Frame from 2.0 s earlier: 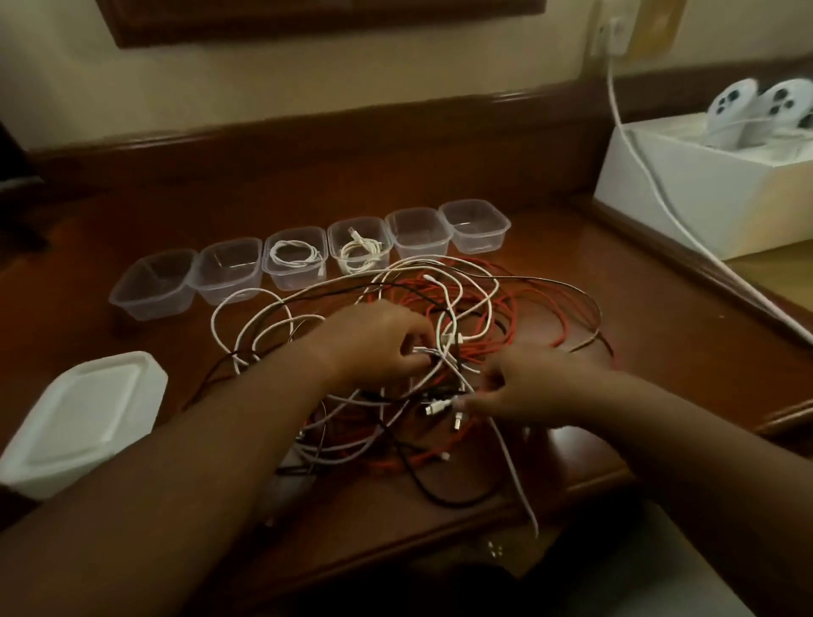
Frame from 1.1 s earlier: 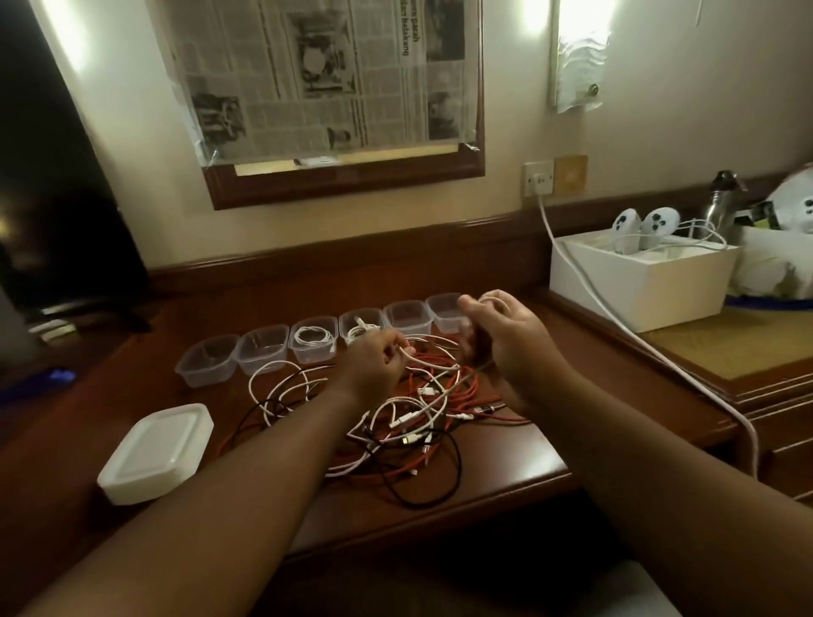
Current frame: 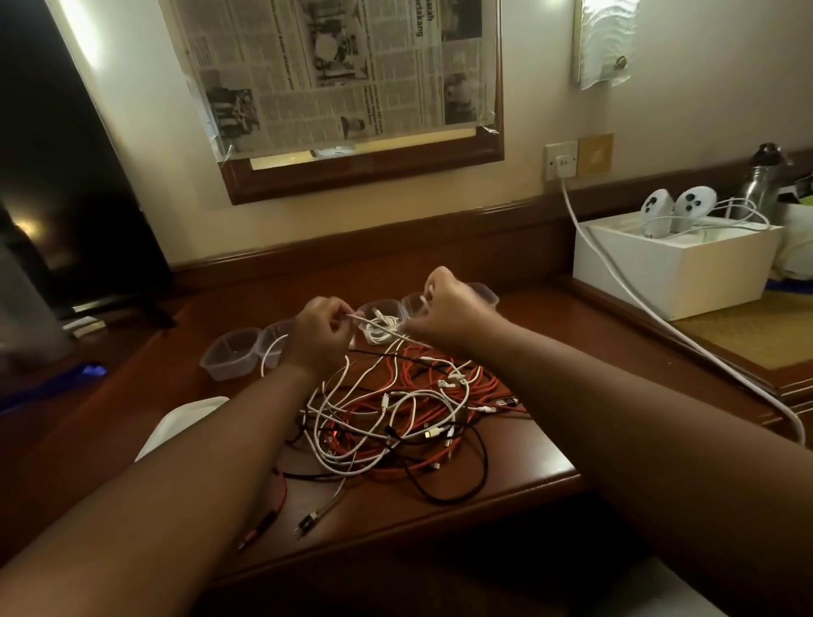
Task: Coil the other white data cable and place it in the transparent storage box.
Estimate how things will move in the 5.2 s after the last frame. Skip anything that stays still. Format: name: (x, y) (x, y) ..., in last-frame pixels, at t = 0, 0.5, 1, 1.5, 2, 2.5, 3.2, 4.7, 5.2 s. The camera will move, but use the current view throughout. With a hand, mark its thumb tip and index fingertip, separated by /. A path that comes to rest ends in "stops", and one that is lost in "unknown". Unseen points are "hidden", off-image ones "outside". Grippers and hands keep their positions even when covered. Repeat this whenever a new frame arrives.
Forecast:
white data cable: (379, 327) (370, 246) (349, 208) (388, 199) (441, 208) (418, 190) (396, 233) (412, 230) (385, 346)
white data cable: (362, 407) (363, 408) (364, 382) (364, 382) (369, 392) (365, 384) (364, 390) (345, 398) (345, 398)
left hand: (356, 314)/(350, 319) (343, 340)/(345, 346) (302, 231)/(312, 248) (363, 181)/(361, 200) (363, 315)/(365, 312) (350, 295)/(347, 308) (380, 309)/(376, 316) (333, 244)/(332, 248) (337, 286)/(338, 294)
right hand: (397, 324)/(418, 297) (397, 238)/(386, 248) (373, 293)/(382, 296) (350, 273)/(355, 277) (395, 204)/(389, 212) (389, 210)/(391, 221) (389, 206)/(375, 216) (390, 240)/(387, 251) (381, 443)/(359, 433)

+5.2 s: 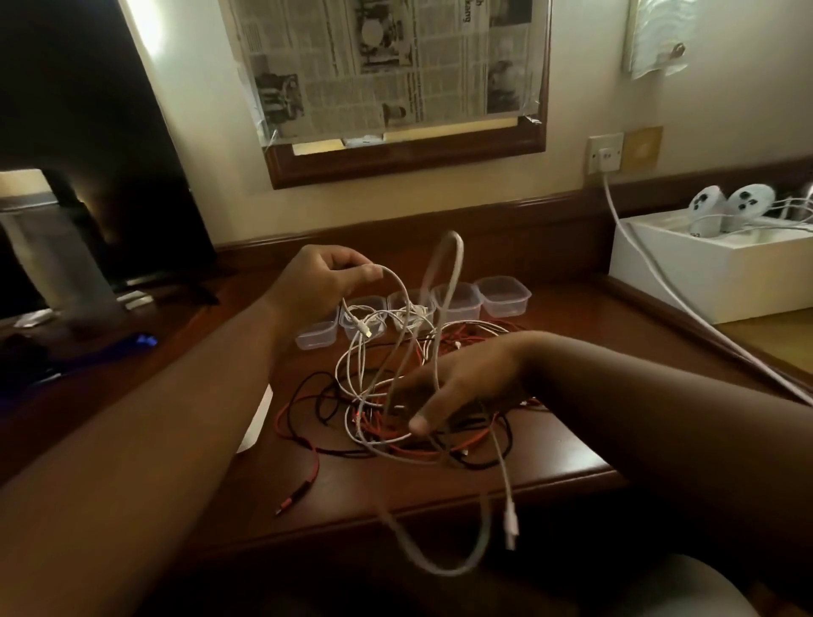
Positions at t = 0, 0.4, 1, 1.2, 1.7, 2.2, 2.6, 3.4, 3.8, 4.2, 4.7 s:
white data cable: (426, 331) (387, 416) (418, 446) (435, 436) (460, 427) (432, 451) (408, 464) (393, 477) (474, 315) (498, 289) (493, 232)
left hand: (380, 270)/(380, 277) (379, 266)/(384, 278) (383, 246)/(382, 262) (417, 259)/(418, 276) (441, 295)/(456, 315) (423, 365)/(430, 360) (417, 327)/(423, 312) (436, 346)/(437, 350) (457, 273)/(478, 284) (487, 257)/(514, 318) (475, 325)/(490, 331)
right hand: (420, 424)/(396, 413) (435, 426)/(493, 474) (469, 255)/(411, 324) (406, 334)/(405, 351) (434, 197)/(410, 228) (466, 253)/(434, 269) (415, 311)/(436, 369) (426, 316)/(467, 348) (473, 259)/(486, 322) (472, 248)/(471, 303) (454, 230)/(415, 230)

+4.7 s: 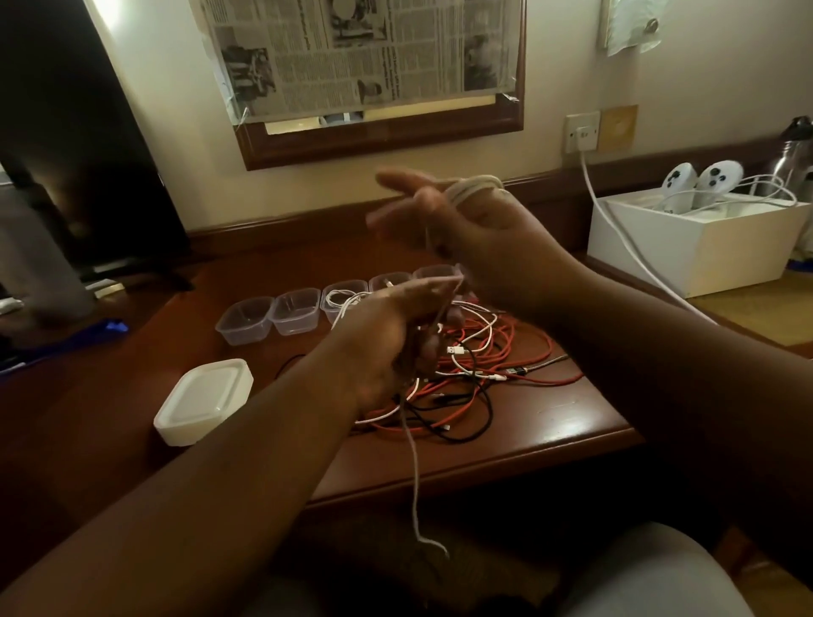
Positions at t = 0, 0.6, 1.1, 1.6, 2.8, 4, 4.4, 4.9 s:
white data cable: (464, 197) (412, 281) (435, 306) (468, 229) (450, 258) (405, 314) (403, 304) (405, 327)
left hand: (450, 295)/(465, 299) (422, 285)/(423, 297) (416, 332)/(415, 323) (440, 340)/(458, 351) (425, 314)/(435, 315) (418, 298)/(401, 321) (398, 265)/(411, 283) (400, 292)/(408, 317)
right hand: (424, 195)/(385, 196) (422, 197)/(443, 281) (390, 306)/(444, 358) (408, 241)/(412, 277) (476, 181)/(392, 212) (399, 255)/(404, 306) (416, 284)/(386, 289) (409, 319)/(403, 318)

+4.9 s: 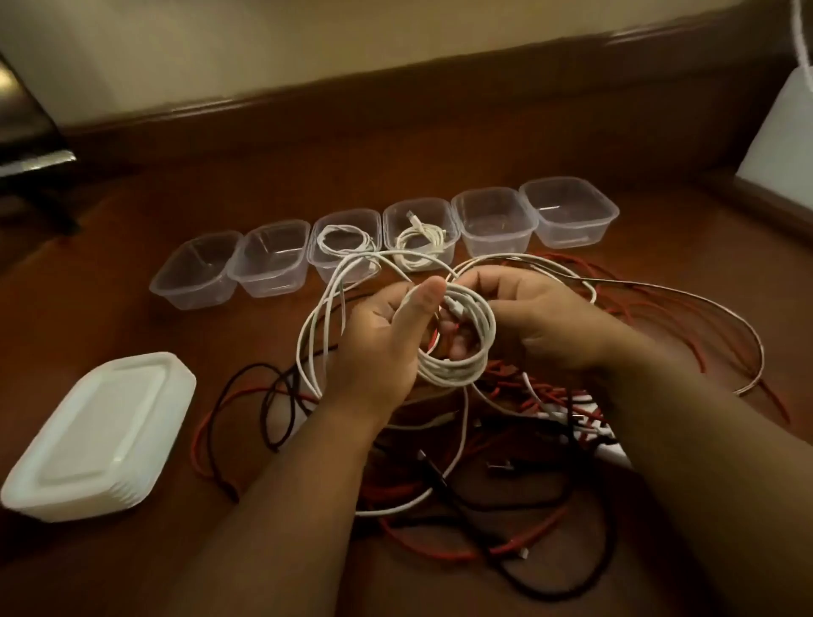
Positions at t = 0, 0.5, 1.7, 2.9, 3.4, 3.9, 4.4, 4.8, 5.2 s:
white data cable: (447, 335) (471, 363) (475, 303) (485, 278) (495, 279) (472, 294) (475, 295) (488, 276) (490, 260)
left hand: (442, 270)/(452, 311) (489, 318)/(480, 348) (469, 300)/(488, 279) (425, 265)/(434, 263) (449, 276)/(450, 273) (475, 297)/(500, 291) (472, 332)/(486, 303) (418, 293)/(440, 289) (445, 284)/(446, 285)
right hand: (455, 319)/(441, 313) (475, 322)/(447, 348) (498, 261)/(481, 268) (518, 243)/(494, 273) (529, 234)/(495, 265) (495, 258)/(491, 288) (499, 256)/(511, 283) (513, 239)/(509, 270) (524, 235)/(501, 262)

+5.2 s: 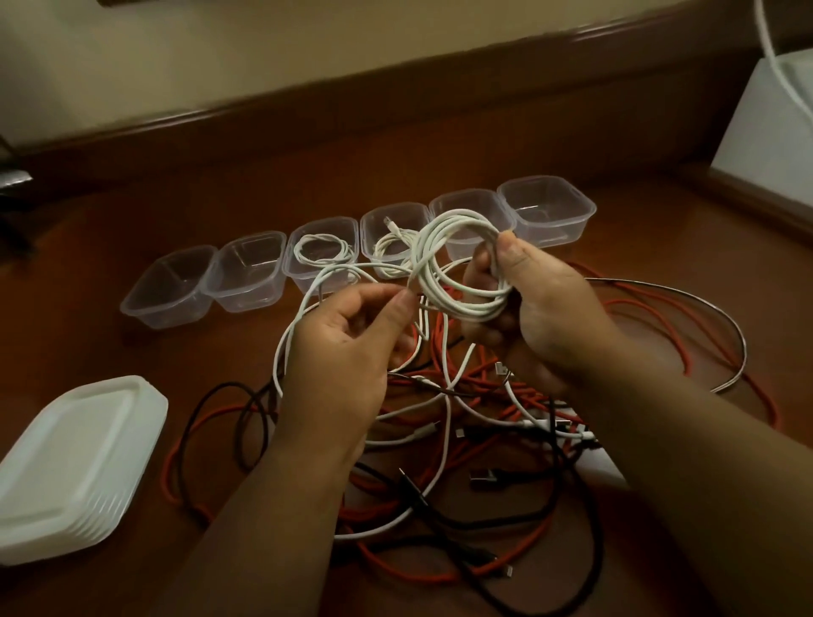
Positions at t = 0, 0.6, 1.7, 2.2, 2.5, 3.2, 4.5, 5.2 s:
white data cable: (460, 265) (438, 273) (416, 295) (416, 286) (423, 295) (400, 290) (321, 259) (311, 259)
left hand: (413, 292)/(415, 293) (421, 307)/(420, 282) (426, 310)/(378, 261) (428, 291)/(385, 245) (464, 324)/(401, 247) (406, 291)/(386, 243) (317, 293)/(305, 257) (320, 294)/(307, 259)
right hand: (495, 237)/(471, 266) (457, 263)/(441, 281) (444, 279)/(439, 307) (446, 280)/(428, 299) (448, 291)/(435, 307) (424, 278)/(410, 307) (331, 256)/(342, 250) (303, 263)/(304, 251)

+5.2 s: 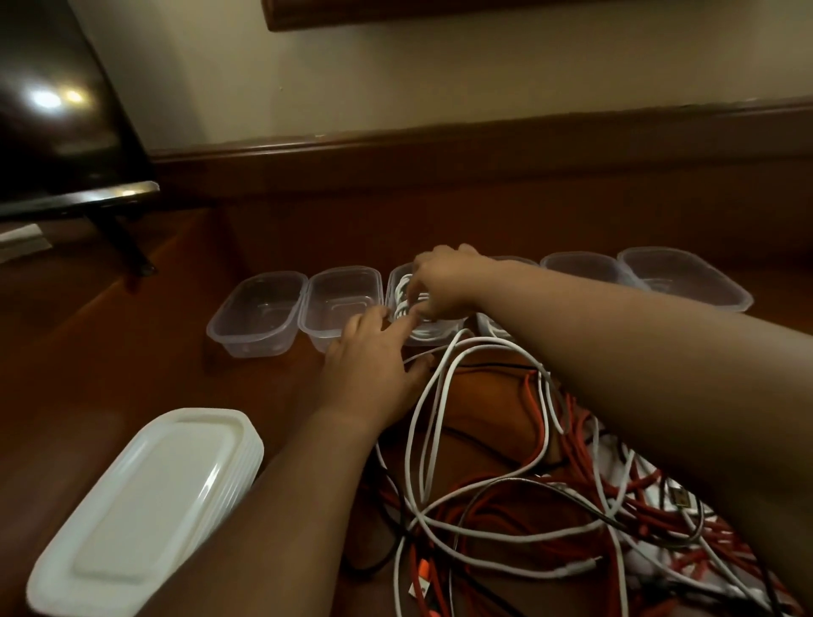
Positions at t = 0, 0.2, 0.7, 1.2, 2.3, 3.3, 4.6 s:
white data cable: (413, 305) (413, 314) (438, 313) (438, 313) (438, 313) hidden hidden
white data cable: (483, 471) (483, 471) (483, 471) (473, 430) (666, 224) (765, 83) (617, 195)
left hand: (428, 350)/(415, 308) (428, 348)/(416, 306) (420, 339)/(411, 307) (493, 370)/(489, 382) (587, 213)/(589, 203) (749, 335)/(616, 215) (637, 284)/(640, 289)
right hand: (405, 309)/(403, 294) (404, 305)/(398, 283) (421, 277)/(421, 272) (506, 343)/(499, 341) unknown

